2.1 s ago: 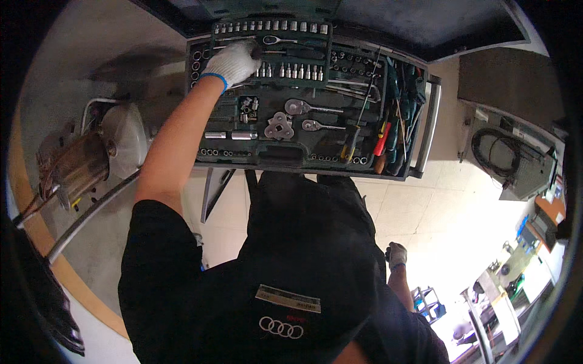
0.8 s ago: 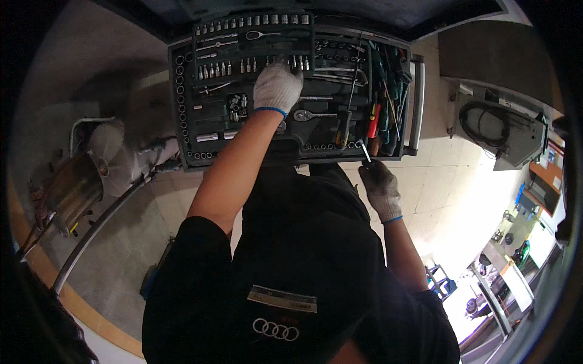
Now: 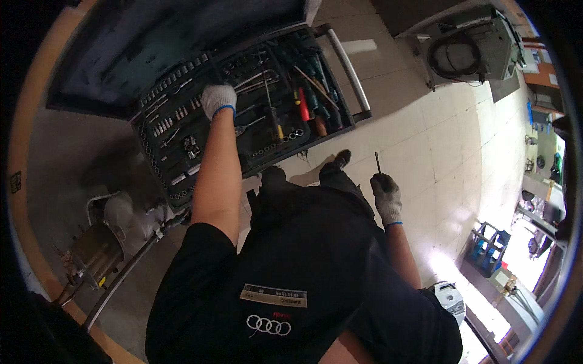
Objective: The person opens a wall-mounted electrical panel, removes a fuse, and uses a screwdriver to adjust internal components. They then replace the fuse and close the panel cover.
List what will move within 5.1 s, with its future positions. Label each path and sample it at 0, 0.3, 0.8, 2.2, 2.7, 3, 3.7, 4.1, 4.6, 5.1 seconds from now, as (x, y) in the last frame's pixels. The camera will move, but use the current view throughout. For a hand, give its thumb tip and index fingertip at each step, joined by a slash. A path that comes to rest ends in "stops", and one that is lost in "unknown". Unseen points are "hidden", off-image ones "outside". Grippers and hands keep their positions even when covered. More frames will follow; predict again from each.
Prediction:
black-handled screwdriver: (380, 174) (403, 169) (440, 188) (529, 153) (537, 151) (539, 152) (536, 137) (538, 141) (538, 137) (547, 149)
small chrome bit socket: hidden hidden hidden (530, 140) (537, 141) (539, 144) (535, 131) (538, 138) (544, 144) (548, 148)
left hand: (223, 85)/(218, 93) (214, 89)/(210, 96) (186, 87)/(175, 99) (532, 137)/(529, 138) (538, 138)/(536, 140) (541, 142)/(538, 142) (536, 130)/(535, 131) (539, 137)/(538, 137) (538, 133)/(537, 134) (549, 147)/(547, 148)
right hand: (372, 179)/(374, 177) (398, 177)/(399, 173) (436, 191)/(436, 190) (530, 158)/(527, 155) (536, 153)/(535, 157) (538, 152)/(539, 156) (537, 139)/(536, 139) (539, 141)/(537, 142) (539, 138)/(539, 138) (545, 147)/(545, 148)

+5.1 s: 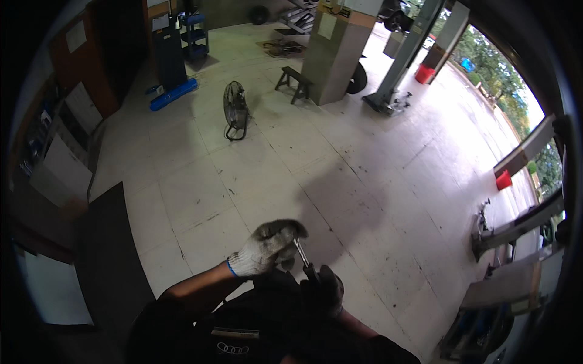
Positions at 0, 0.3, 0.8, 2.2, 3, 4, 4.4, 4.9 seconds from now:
black-handled screwdriver: (308, 267) (256, 121) (296, 65) (327, 8) stops
small chrome bit socket: (297, 242) (240, 106) (290, 59) (331, 6) hidden hidden hidden hidden
left hand: (286, 230)/(294, 237) (237, 96)/(244, 104) (288, 56)/(292, 59) (333, 6)/(334, 8) stops
right hand: (301, 281)/(303, 264) (260, 140)/(261, 121) (297, 69)/(300, 66) (323, 8)/(327, 6) stops

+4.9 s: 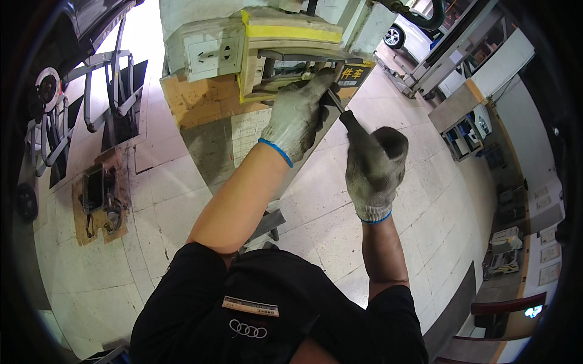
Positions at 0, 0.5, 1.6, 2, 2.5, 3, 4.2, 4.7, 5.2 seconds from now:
black-handled screwdriver: (346, 116) (347, 113) (341, 127) (304, 183) (245, 229) (254, 148) (240, 160) (252, 155) (283, 172)
small chrome bit socket: hidden (323, 82) (323, 86) (296, 140) hidden hidden hidden hidden hidden
left hand: (328, 76)/(333, 90) (311, 60)/(333, 73) (317, 68)/(336, 83) (291, 119)/(305, 125) (225, 167)/(240, 177) (233, 94)/(240, 103) (219, 96)/(228, 116) (225, 96)/(235, 109) (251, 102)/(262, 112)
right hand: (346, 140)/(363, 126) (357, 138)/(365, 125) (341, 151)/(355, 129) (294, 210)/(310, 184) (311, 88)/(322, 68) (317, 77)/(316, 80) (316, 63)/(325, 22) (313, 60)/(321, 21) (324, 48)/(326, 21)

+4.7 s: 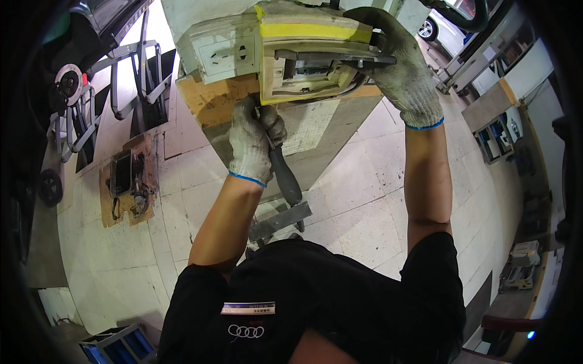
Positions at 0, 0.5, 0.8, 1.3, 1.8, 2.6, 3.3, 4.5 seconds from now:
black-handled screwdriver: (276, 155) (306, 175) (328, 182) (339, 225) (285, 235) (229, 217) (156, 186) (161, 171)
beige electrical panel cover with yellow tape: (314, 64) (314, 67) (335, 60) (375, 79) (403, 74) (393, 70) (388, 69) (322, 71)
left hand: (248, 94)/(259, 107) (274, 101)/(287, 112) (287, 108)/(309, 123) (357, 141)/(366, 156) (289, 170)/(297, 181) (267, 55)/(267, 42) (158, 71)/(153, 59) (186, 70)/(182, 60)
right hand: (339, 58)/(347, 15) (351, 46)/(353, 14) (371, 42)/(372, 23) (385, 51)/(375, 34) (384, 53)/(378, 35) (397, 49)/(384, 32) (397, 49)/(379, 33) (356, 53)/(372, 37)

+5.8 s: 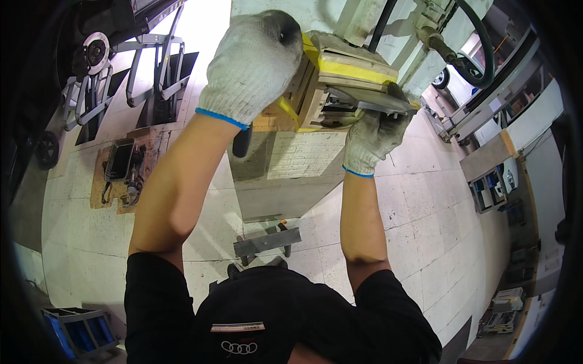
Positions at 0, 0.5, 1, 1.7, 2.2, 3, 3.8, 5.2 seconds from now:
black-handled screwdriver: (242, 138) (237, 148) (276, 191) (267, 187) (267, 181) (258, 178) (252, 179) (252, 171)
beige electrical panel cover with yellow tape: (346, 98) (346, 96) (349, 94) (336, 93) (324, 84) (322, 84) (294, 83) (325, 88)
left hand: (295, 35)/(286, 31) (283, 34)/(271, 30) (314, 121)/(288, 114) (298, 111)/(281, 91) (292, 104)/(279, 95) (290, 96)/(266, 99) (268, 90)/(249, 96) (300, 102)/(279, 98)
right hand: (379, 98)/(396, 87) (387, 101)/(390, 88) (369, 96)/(390, 83) (380, 78)/(396, 63) (349, 107)/(356, 94) (351, 122)/(360, 107) (329, 131)/(327, 118) (347, 115)/(364, 101)

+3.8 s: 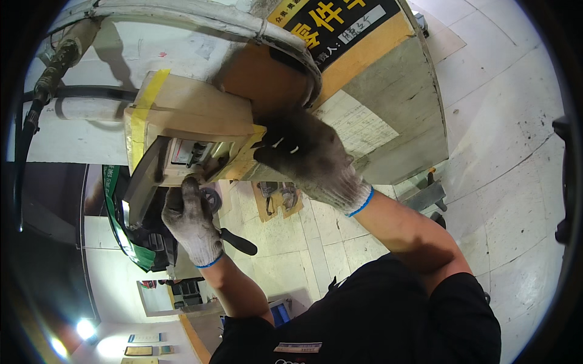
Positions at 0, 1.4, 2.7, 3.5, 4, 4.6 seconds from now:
black-handled screwdriver: (228, 237) (228, 229) (257, 200) (282, 103) (253, 118) (243, 125)
beige electrical panel cover with yellow tape: (189, 153) (222, 111) (232, 98) (234, 92) (232, 98) (191, 124)
left hand: (185, 176)/(194, 178) (202, 165)/(206, 161) (210, 152)/(210, 149) (210, 148)/(217, 150) (216, 152)/(219, 155) (195, 170)/(218, 167)
right hand: (259, 154)/(265, 125) (253, 121)/(254, 77) (265, 212)/(266, 191) (255, 119)/(261, 80) (248, 131)/(225, 88) (233, 146)/(218, 103)

